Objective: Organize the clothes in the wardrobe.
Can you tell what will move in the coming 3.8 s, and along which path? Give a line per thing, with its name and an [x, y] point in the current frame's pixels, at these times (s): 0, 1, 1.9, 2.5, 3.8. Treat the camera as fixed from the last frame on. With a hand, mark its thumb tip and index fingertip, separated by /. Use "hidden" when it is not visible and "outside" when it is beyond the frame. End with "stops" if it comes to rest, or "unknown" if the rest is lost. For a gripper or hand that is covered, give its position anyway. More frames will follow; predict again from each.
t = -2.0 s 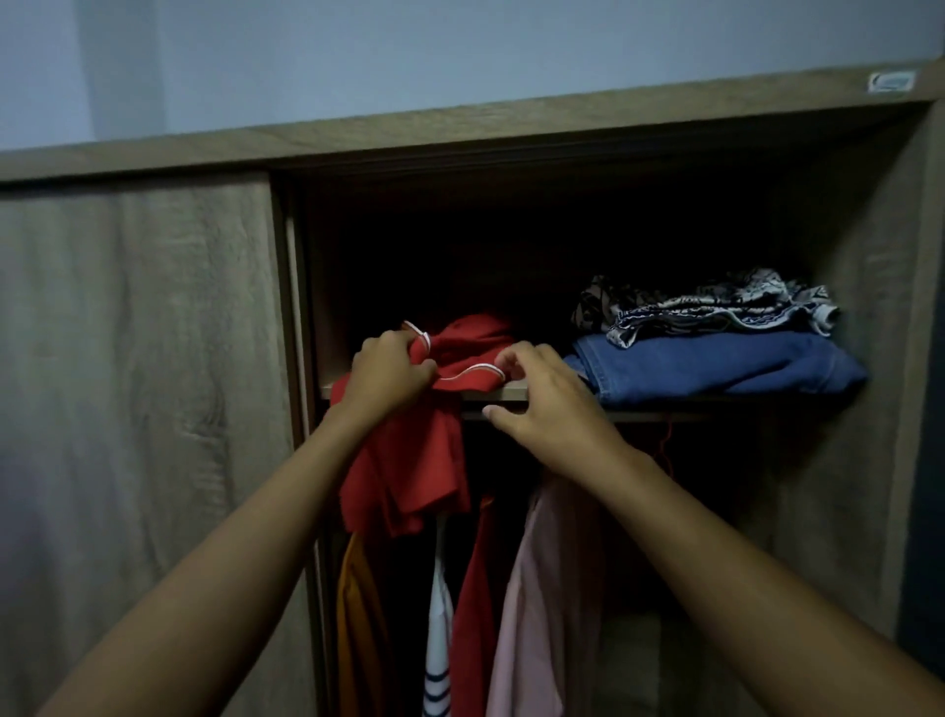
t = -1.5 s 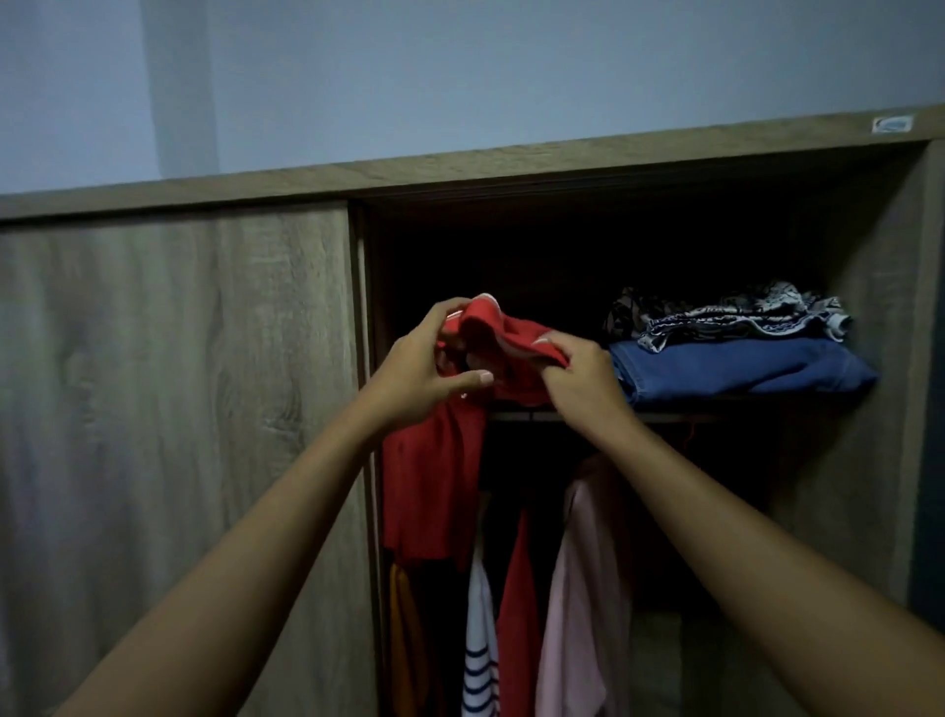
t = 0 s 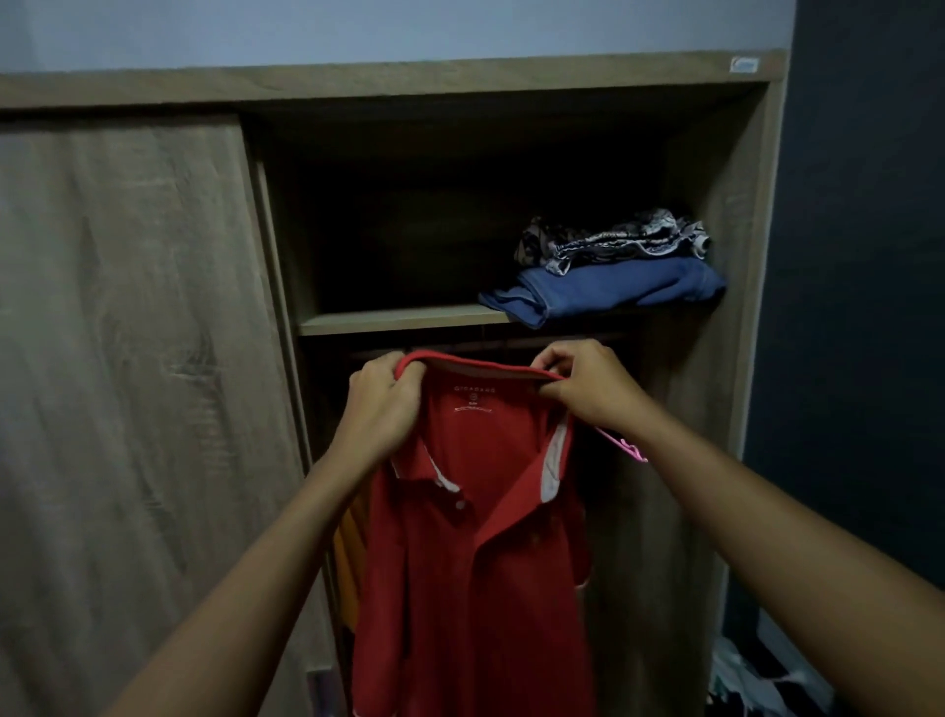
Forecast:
red polo shirt with white trim: [475, 540] [525, 511] [527, 557] [569, 623] [854, 690]
pink plastic hanger: [620, 441] [600, 398] [623, 448] [764, 439] [886, 508]
left hand: [419, 356]/[429, 383] [501, 383]/[496, 409] [517, 408]/[518, 434] [581, 422]/[573, 454] [636, 462]/[634, 499]
right hand: [541, 394]/[535, 380] [607, 422]/[626, 413] [638, 469]/[641, 480] [776, 420]/[755, 451] [853, 508]/[842, 497]

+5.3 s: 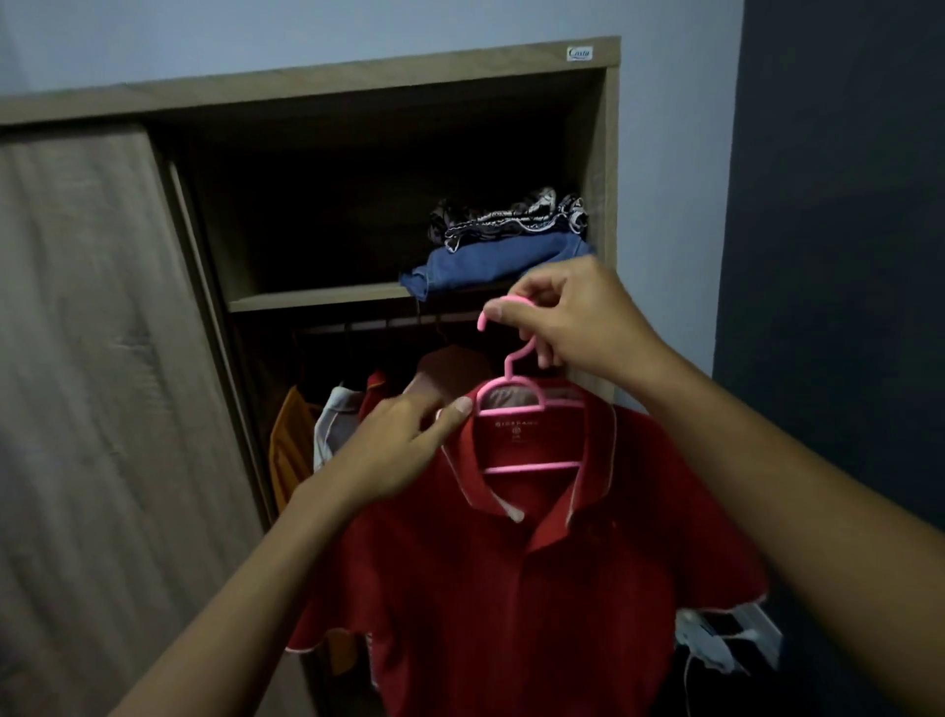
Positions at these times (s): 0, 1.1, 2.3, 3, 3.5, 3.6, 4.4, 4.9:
red polo shirt with white trim: [529, 577] [615, 589] [515, 474] [535, 468] [519, 482] stops
pink plastic hanger: [512, 409] [514, 447] [508, 338] [518, 346] [508, 349] [508, 349] hidden hidden
pale pink collared shirt: [443, 377] [443, 377] [436, 467] [477, 464] [461, 465] stops
wooden sliding wardrobe door: [111, 444] [111, 444] [111, 444] [111, 444] [111, 444] [111, 444] [79, 450] [87, 455]
left hand: [470, 396]/[437, 434] [448, 407]/[423, 428] [432, 390]/[410, 387] [465, 390]/[453, 397] [422, 375]/[413, 376] [384, 380]/[372, 370] [202, 459]/[169, 433] [217, 460]/[186, 435]
right hand: [486, 306]/[502, 319] [553, 431]/[571, 460] [517, 379]/[507, 377] [522, 379]/[517, 381] [474, 376]/[472, 377] [434, 397]/[434, 401] [265, 593]/[278, 613] [275, 602]/[290, 617]

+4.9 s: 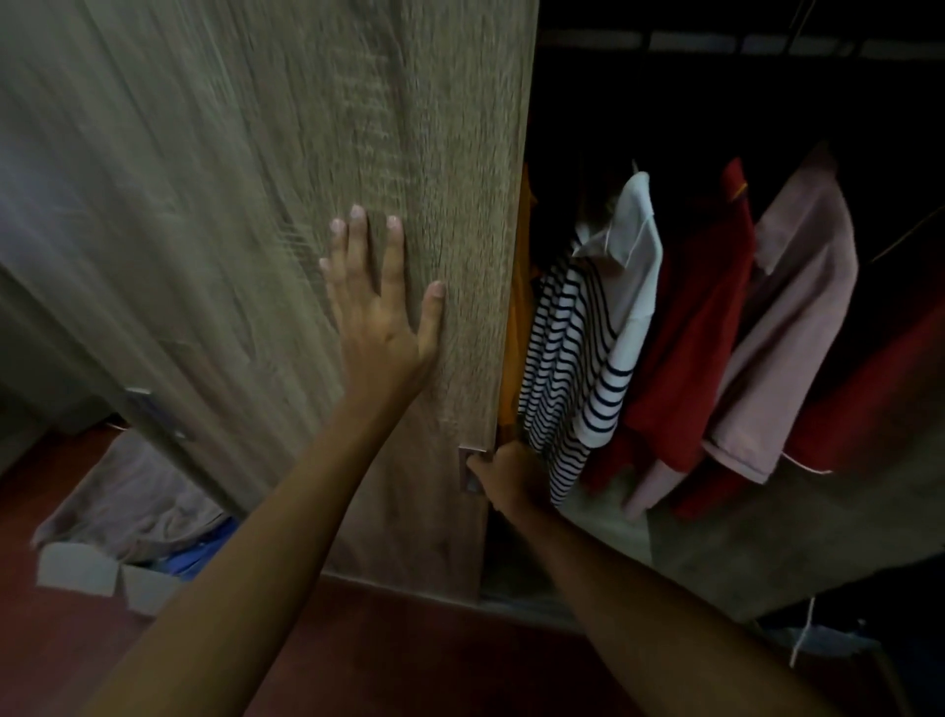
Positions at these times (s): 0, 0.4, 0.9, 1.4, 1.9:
wooden sliding wardrobe door: [281, 266] [442, 270] [708, 288] [883, 298] outside
left hand: [433, 276]/[385, 223] [558, 305]/[530, 245] [800, 345]/[802, 280] outside outside
right hand: [469, 454]/[485, 473] [560, 467]/[575, 489] [728, 499]/[726, 527] [825, 518]/[832, 545] [890, 527]/[893, 558]

